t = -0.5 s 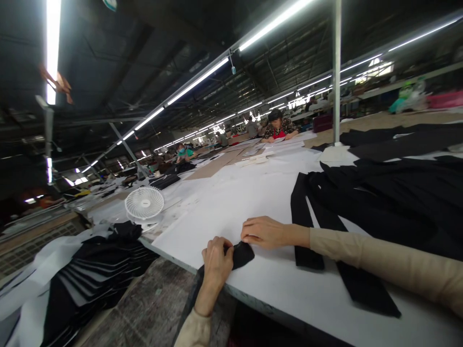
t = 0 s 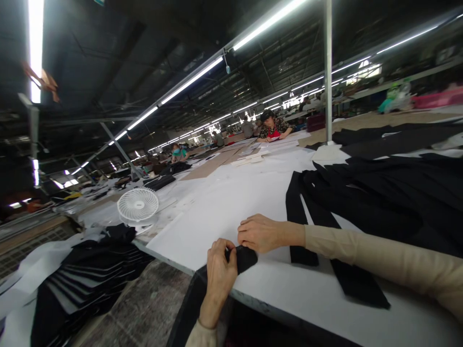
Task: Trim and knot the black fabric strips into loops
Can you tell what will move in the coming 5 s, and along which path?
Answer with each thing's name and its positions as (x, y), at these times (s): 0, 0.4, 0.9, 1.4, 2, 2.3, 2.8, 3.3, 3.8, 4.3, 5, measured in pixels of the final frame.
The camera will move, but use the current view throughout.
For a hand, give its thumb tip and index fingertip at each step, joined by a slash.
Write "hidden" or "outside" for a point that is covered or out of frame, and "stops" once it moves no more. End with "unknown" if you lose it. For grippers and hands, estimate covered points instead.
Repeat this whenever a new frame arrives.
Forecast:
narrow black fabric strip: (197, 287) (196, 289) (196, 289) (196, 288) (195, 291) (200, 284) (210, 275) (210, 277) (210, 276) (210, 276) (217, 268)
left hand: (231, 249)/(235, 251) (236, 251)/(234, 244) (238, 249)/(232, 239) (238, 251)/(233, 238) (236, 253)/(234, 240) (237, 240)/(232, 233) (244, 236)/(246, 230) (244, 237)/(248, 231) (243, 235)/(245, 231) (241, 238)/(251, 234) (251, 222)/(257, 220)
right hand: (244, 242)/(245, 245) (246, 244)/(247, 248) (243, 238)/(239, 243) (241, 246)/(243, 247) (247, 217)/(247, 220) (245, 238)/(236, 227) (258, 229)/(248, 223) (258, 221)/(252, 227) (255, 225)/(255, 228) (256, 227)/(258, 231) (265, 214)/(255, 216)

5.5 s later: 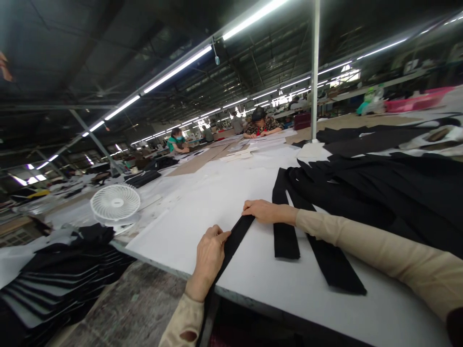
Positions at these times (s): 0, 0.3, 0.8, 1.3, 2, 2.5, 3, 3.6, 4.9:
narrow black fabric strip: (219, 271) (220, 270) (229, 263) (223, 273) (224, 270) (233, 246) (231, 248) (232, 247) (240, 225)
left hand: (222, 237)/(232, 232) (219, 241)/(231, 235) (226, 236)/(232, 234) (223, 240)/(231, 238) (211, 262)/(223, 253) (227, 232)/(234, 232) (218, 246)/(226, 243) (217, 255)/(222, 249) (216, 267)/(224, 260)
right hand: (257, 215)/(244, 220) (255, 218)/(237, 226) (263, 204)/(245, 207) (255, 213)/(238, 217) (251, 225)/(230, 232) (251, 210)/(235, 212) (250, 217)/(233, 220) (253, 218)/(232, 226) unknown

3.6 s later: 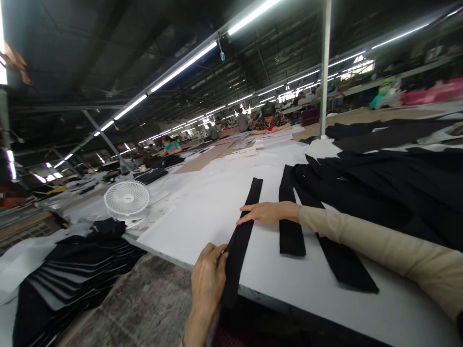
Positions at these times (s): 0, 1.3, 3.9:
narrow black fabric strip: (239, 243) (247, 222) (243, 218)
left hand: (224, 250)/(229, 245) (223, 262)/(232, 256) (216, 276)/(220, 260)

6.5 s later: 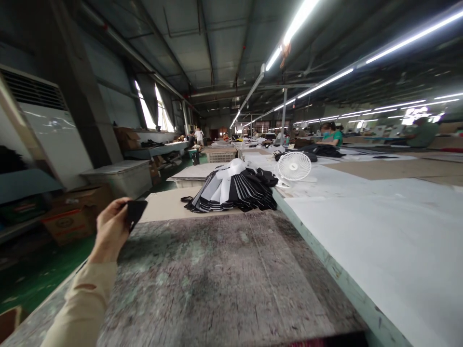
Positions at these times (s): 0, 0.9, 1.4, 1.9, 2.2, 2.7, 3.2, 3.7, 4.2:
wide grey and black fabric strip: (135, 212) (139, 216) (320, 225) (354, 251) (350, 249) (334, 239) (347, 246) (347, 246) (352, 249)
left hand: (136, 202)/(133, 201) (193, 166)/(190, 160) (401, 225)/(398, 211) (448, 215)/(420, 204) (425, 197)/(409, 202) outside outside outside outside

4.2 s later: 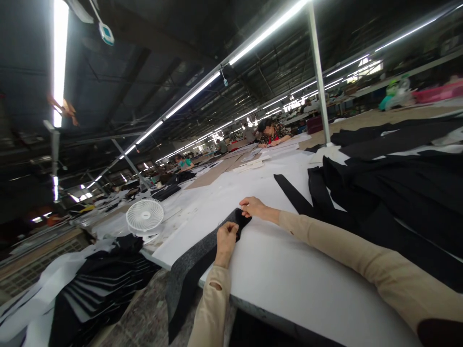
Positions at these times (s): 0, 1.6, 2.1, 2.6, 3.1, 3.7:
narrow black fabric strip: hidden hidden outside (201, 331) (239, 281) (252, 268)
right hand: (242, 206)/(239, 205) (227, 243)/(227, 247) (227, 243)/(226, 246) (236, 243)/(224, 234) (260, 237)/(248, 231) (270, 218)/(263, 222)

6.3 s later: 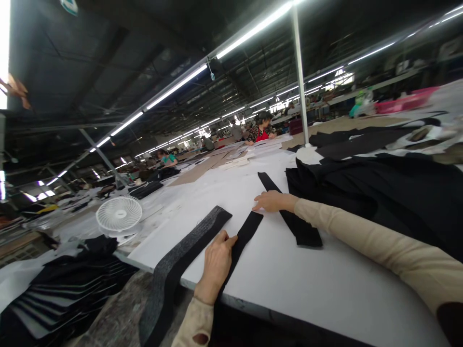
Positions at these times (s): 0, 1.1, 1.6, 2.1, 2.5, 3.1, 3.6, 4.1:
narrow black fabric strip: (231, 266) (227, 274) (228, 274) (231, 265) (231, 264) (233, 261) (239, 233) (240, 231)
left hand: (228, 241)/(238, 238) (224, 252)/(231, 246) (219, 258)/(231, 254) (231, 233)/(235, 230) (223, 252)/(231, 250) (222, 258)/(226, 252) (223, 248)/(228, 243) (221, 252)/(229, 249)
right hand: (264, 207)/(254, 211) (253, 220)/(243, 226) (256, 228)/(236, 239) (251, 221)/(235, 224) (255, 221)/(235, 227) (250, 233)/(229, 248) (252, 216)/(238, 221) unknown

